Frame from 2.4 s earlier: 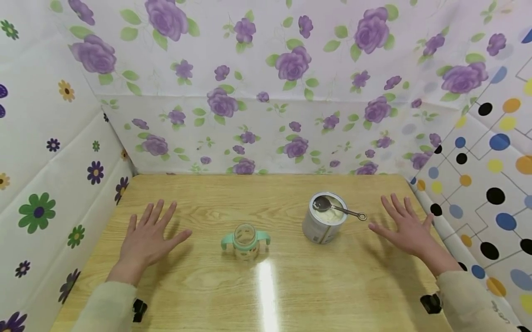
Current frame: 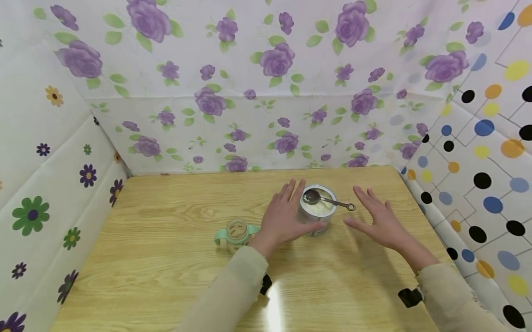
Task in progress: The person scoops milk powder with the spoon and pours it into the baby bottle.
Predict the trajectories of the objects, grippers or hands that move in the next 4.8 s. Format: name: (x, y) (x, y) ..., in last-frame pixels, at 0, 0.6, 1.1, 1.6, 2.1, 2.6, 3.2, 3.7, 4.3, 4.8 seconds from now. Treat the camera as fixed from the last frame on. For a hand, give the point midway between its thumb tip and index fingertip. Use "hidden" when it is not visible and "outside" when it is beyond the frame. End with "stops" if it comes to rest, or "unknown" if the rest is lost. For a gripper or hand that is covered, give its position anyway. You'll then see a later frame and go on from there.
metal spoon with ring-ended handle: (327, 200) (327, 200) (327, 200) (327, 200) (329, 200) (330, 194) (327, 191) (327, 188) (328, 187) (325, 185)

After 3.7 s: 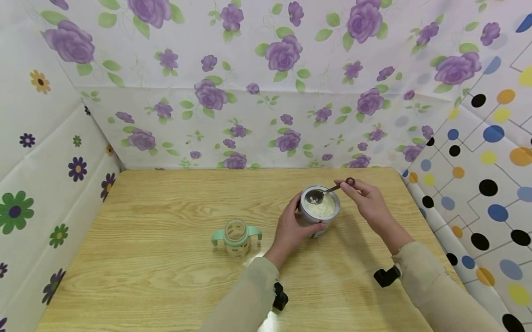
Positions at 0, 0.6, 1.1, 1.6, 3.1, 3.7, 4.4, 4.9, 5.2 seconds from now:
metal spoon with ring-ended handle: (330, 190) (331, 189) (328, 186) (329, 189) (334, 205) (339, 200) stops
right hand: (333, 183) (333, 183) (328, 179) (331, 181) (335, 197) (344, 193) stops

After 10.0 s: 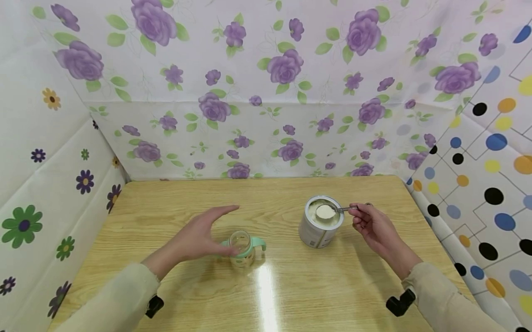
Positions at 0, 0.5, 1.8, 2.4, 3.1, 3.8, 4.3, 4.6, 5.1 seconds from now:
metal spoon with ring-ended handle: (343, 209) (343, 210) (342, 209) (319, 195) (270, 209) (259, 223) (256, 227) stops
left hand: (237, 227) (230, 232) (241, 242) stops
right hand: (350, 203) (350, 204) (349, 203) (328, 187) (280, 200) (265, 212) (259, 216) (258, 217) (256, 219)

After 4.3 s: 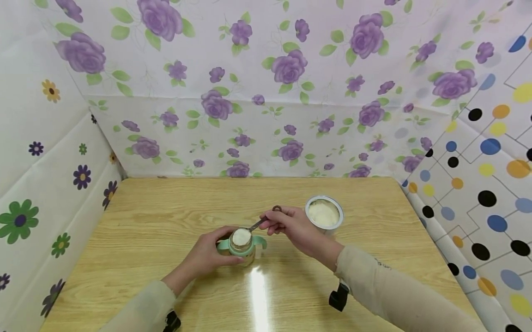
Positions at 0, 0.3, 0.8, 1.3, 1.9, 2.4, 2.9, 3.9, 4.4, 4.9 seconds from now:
metal spoon with ring-ended handle: (257, 225) (256, 227) (255, 228) (254, 234) (253, 235) (256, 227) (277, 212) (343, 205) stops
left hand: (242, 242) (242, 242) (242, 242) (242, 242) (242, 242) (243, 242) (242, 242) (242, 242) (243, 230) (286, 215)
right hand: (261, 214) (259, 216) (257, 218) (253, 228) (252, 232) (256, 219) (285, 202) (348, 198) (345, 201) (344, 202)

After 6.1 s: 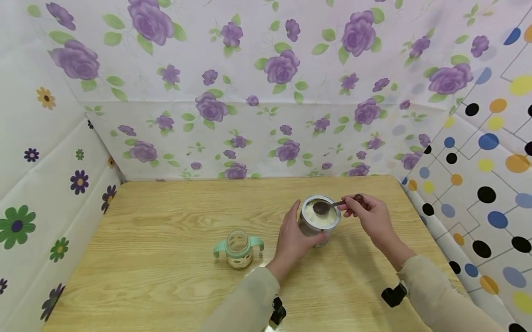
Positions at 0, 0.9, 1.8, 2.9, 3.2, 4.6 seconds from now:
metal spoon with ring-ended handle: (338, 204) (325, 212) (335, 214) (338, 208) stops
right hand: (338, 198) (328, 205) (338, 208) (345, 204) stops

